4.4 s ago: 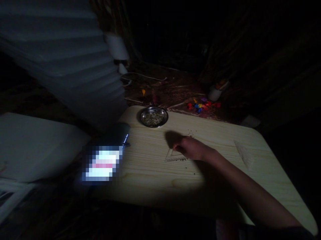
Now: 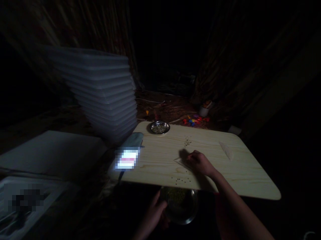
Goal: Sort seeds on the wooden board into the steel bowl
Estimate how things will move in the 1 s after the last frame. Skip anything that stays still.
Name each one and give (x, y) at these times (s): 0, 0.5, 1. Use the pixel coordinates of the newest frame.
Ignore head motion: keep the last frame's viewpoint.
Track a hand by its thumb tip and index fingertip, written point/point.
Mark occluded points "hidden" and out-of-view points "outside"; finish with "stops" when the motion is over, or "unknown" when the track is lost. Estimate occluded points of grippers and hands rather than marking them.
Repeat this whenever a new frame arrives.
clear plastic set square: (183, 161) (181, 170) (171, 181)
right hand: (189, 159)/(187, 162) (184, 165)/(183, 168) (176, 176)/(175, 180)

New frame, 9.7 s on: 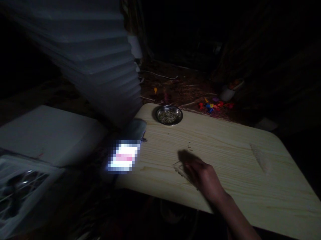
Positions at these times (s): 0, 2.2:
steel bowl with green seeds: (178, 217) (171, 222)
clear plastic set square: (182, 170) (204, 189)
right hand: (189, 167)/(185, 168) (216, 190)/(213, 190)

